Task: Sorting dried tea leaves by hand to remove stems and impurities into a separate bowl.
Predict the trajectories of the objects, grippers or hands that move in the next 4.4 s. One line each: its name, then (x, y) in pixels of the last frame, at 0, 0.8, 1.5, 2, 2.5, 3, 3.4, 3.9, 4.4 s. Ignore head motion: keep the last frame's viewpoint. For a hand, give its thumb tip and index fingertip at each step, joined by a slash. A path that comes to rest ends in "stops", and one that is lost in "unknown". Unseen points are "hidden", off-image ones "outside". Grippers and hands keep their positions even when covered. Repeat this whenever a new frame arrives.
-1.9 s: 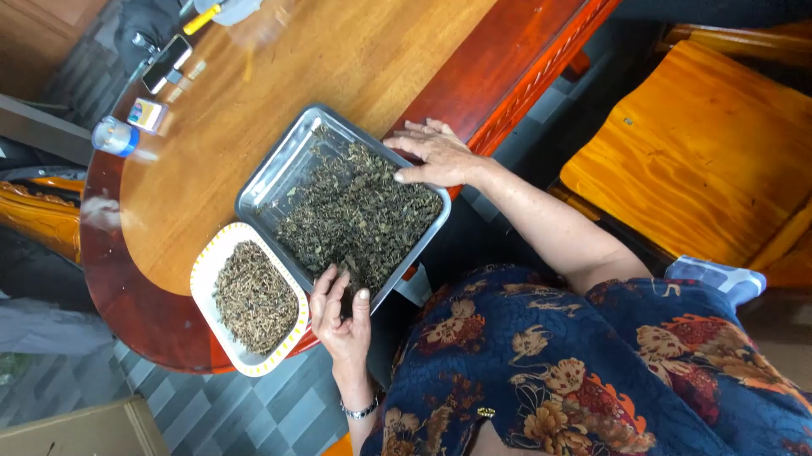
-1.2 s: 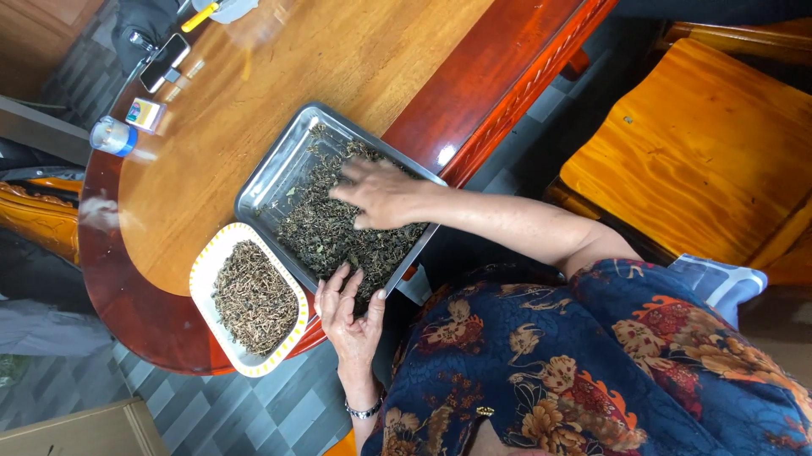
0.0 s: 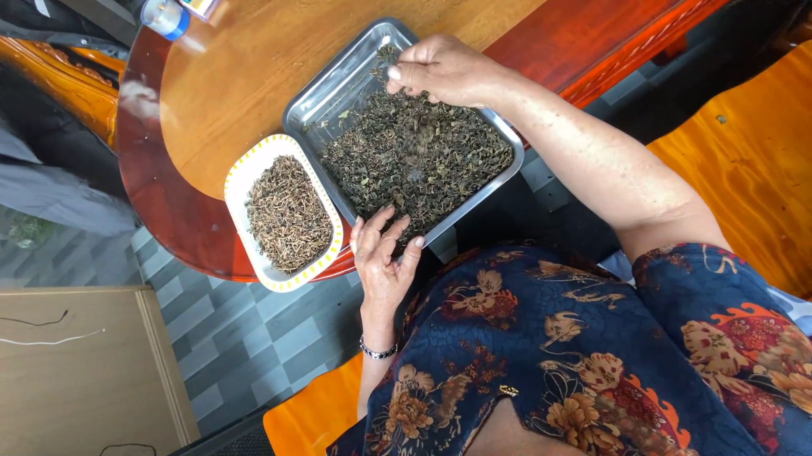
left hand: (419, 238)/(408, 219) (419, 237)/(409, 219) (422, 239)/(412, 221) (390, 193)/(383, 177) (398, 192)/(391, 176) (398, 193)/(392, 179) (392, 168)/(388, 149) (332, 178)/(329, 177) (365, 187)/(352, 168)
right hand: (393, 75)/(388, 88) (430, 67)/(421, 86) (434, 98)/(428, 110) (417, 110)/(410, 113) (441, 104)/(431, 120) (419, 96)/(414, 103) (400, 157)/(395, 165) (409, 168)/(400, 162) (393, 157)/(392, 143)

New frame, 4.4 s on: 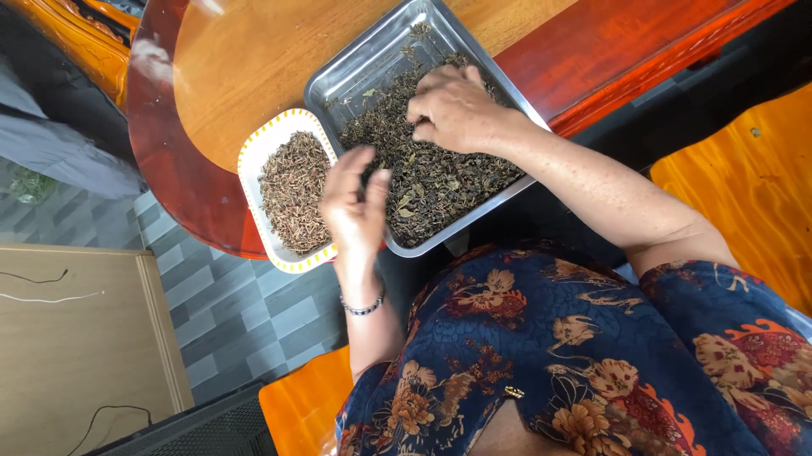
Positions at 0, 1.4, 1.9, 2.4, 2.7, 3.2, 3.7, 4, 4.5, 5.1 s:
left hand: (384, 171)/(373, 150) (413, 183)/(403, 156) (414, 183)/(405, 157) (416, 158)/(410, 134) (428, 139)/(427, 126) (374, 149)/(376, 149) (370, 168)/(366, 154) (378, 168)/(377, 150) (391, 152)/(382, 175) (397, 160)/(394, 178)
right hand: (414, 142)/(413, 127) (443, 117)/(446, 115) (441, 99)/(431, 96) (435, 111)/(429, 108) (426, 140)/(425, 139) (449, 109)/(451, 112) (436, 125)/(431, 121) (432, 108)/(428, 115) (452, 113)/(442, 112) (443, 119)/(437, 124)

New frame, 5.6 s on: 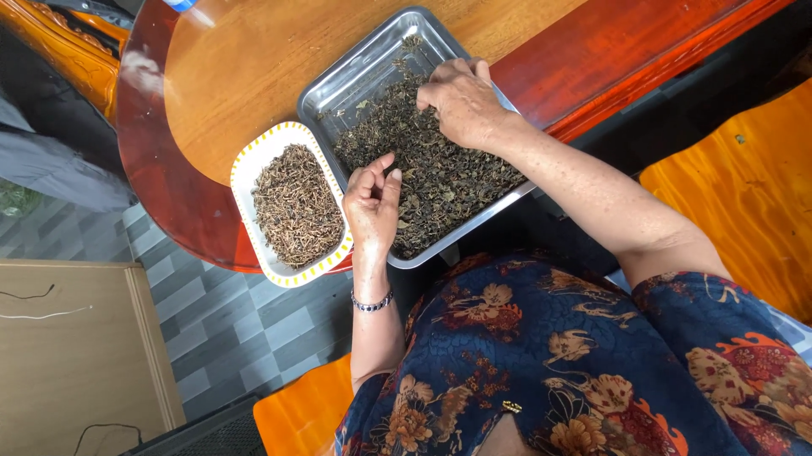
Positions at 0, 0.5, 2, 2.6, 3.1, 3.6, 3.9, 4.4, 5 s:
left hand: (393, 172)/(384, 196) (393, 173)/(383, 199) (415, 194)/(401, 217) (416, 196)/(402, 222) (416, 184)/(405, 211) (363, 187)/(363, 200) (319, 199)/(331, 191) (338, 199)/(327, 187) (348, 201)/(339, 189)
right hand: (448, 117)/(420, 114) (442, 137)/(431, 135) (476, 137)/(469, 132) (475, 135)/(475, 143) (435, 159)/(435, 163) (423, 161)/(422, 159) (401, 163)/(396, 170) (408, 149)/(408, 155) (428, 157)/(426, 164)

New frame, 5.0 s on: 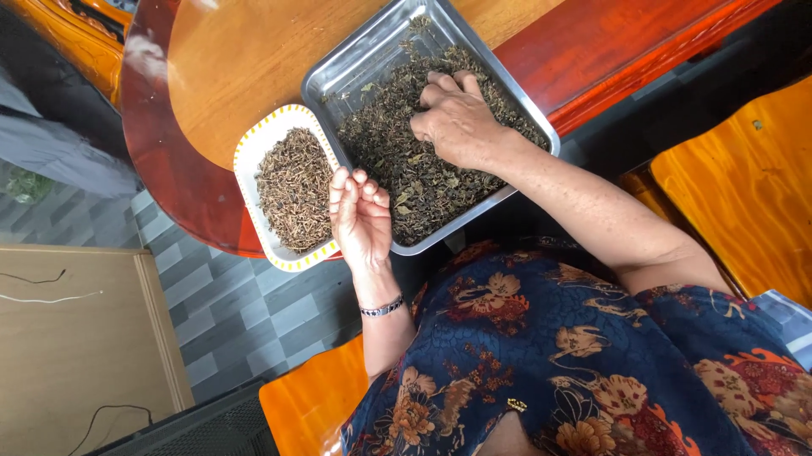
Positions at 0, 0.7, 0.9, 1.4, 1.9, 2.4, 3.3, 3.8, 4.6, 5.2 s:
left hand: (352, 185)/(344, 172) (416, 167)/(408, 159) (377, 172)/(377, 183) (328, 184)/(329, 177) (344, 182)/(339, 176) (350, 185)/(349, 177) (355, 184)/(354, 176) (355, 187)/(355, 179) (364, 169)/(392, 144) (372, 173)/(396, 146)
right hand: (434, 141)/(432, 148) (419, 161)/(411, 170) (427, 141)/(419, 138) (389, 179)/(365, 159) (431, 109)/(432, 112) (408, 153)/(403, 166) (407, 148)/(402, 152) (404, 136)/(402, 141) (407, 133)/(407, 137) (439, 131)/(426, 127)

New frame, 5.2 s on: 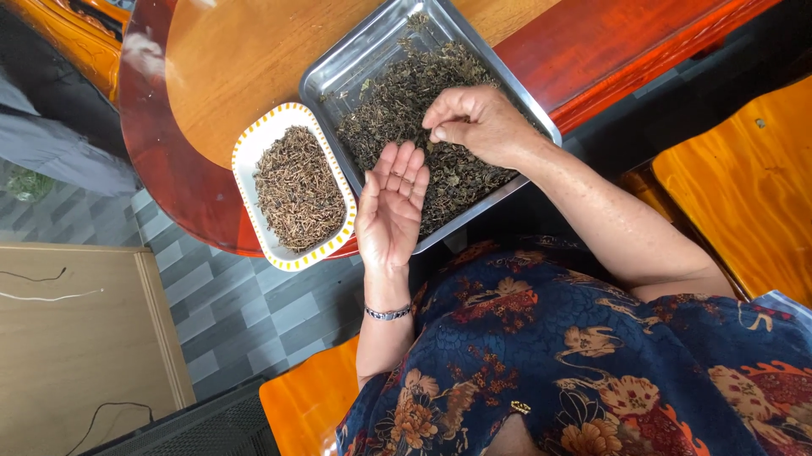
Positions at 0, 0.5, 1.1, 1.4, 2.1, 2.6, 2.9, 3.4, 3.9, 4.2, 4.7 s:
left hand: (369, 173)/(394, 145) (348, 184)/(366, 153) (361, 176)/(375, 148) (406, 156)/(401, 139) (432, 162)/(419, 145) (379, 160)/(383, 161) (363, 167)/(369, 153) (280, 171)/(288, 150) (337, 171)/(303, 149) (413, 176)/(405, 156) (423, 168)/(409, 139)
right hand: (437, 131)/(424, 127) (444, 139)/(432, 143) (427, 126)/(426, 122) (424, 123)/(422, 127) (428, 132)/(419, 131) (426, 124)/(418, 128) (389, 142)/(393, 141) (439, 120)/(434, 127) (438, 125)/(440, 127) (429, 118)/(427, 117) (419, 136)/(418, 136)

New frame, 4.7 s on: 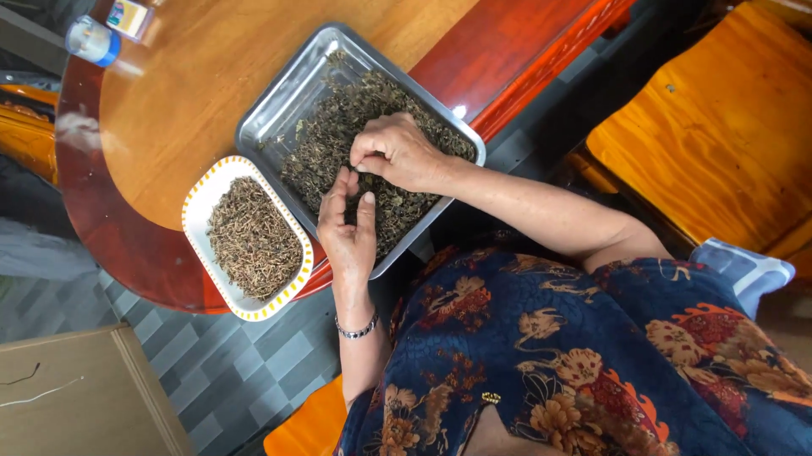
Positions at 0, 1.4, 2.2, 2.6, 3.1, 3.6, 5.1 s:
pile of dried tea leaves: (369, 165) (369, 165) (369, 165) (373, 170) (362, 176) (382, 177) (365, 185)
left hand: (367, 194)/(345, 170) (363, 197)/(358, 192) (323, 201)/(305, 184) (360, 200)/(345, 179) (354, 201)/(346, 186) (288, 164)/(291, 162) (351, 206)/(347, 199)
right hand: (354, 166)/(351, 167) (363, 198)/(352, 190) (423, 122)/(419, 87) (359, 107)/(376, 112) (303, 123)/(354, 155) (319, 101)/(341, 82) (401, 184)/(394, 181)

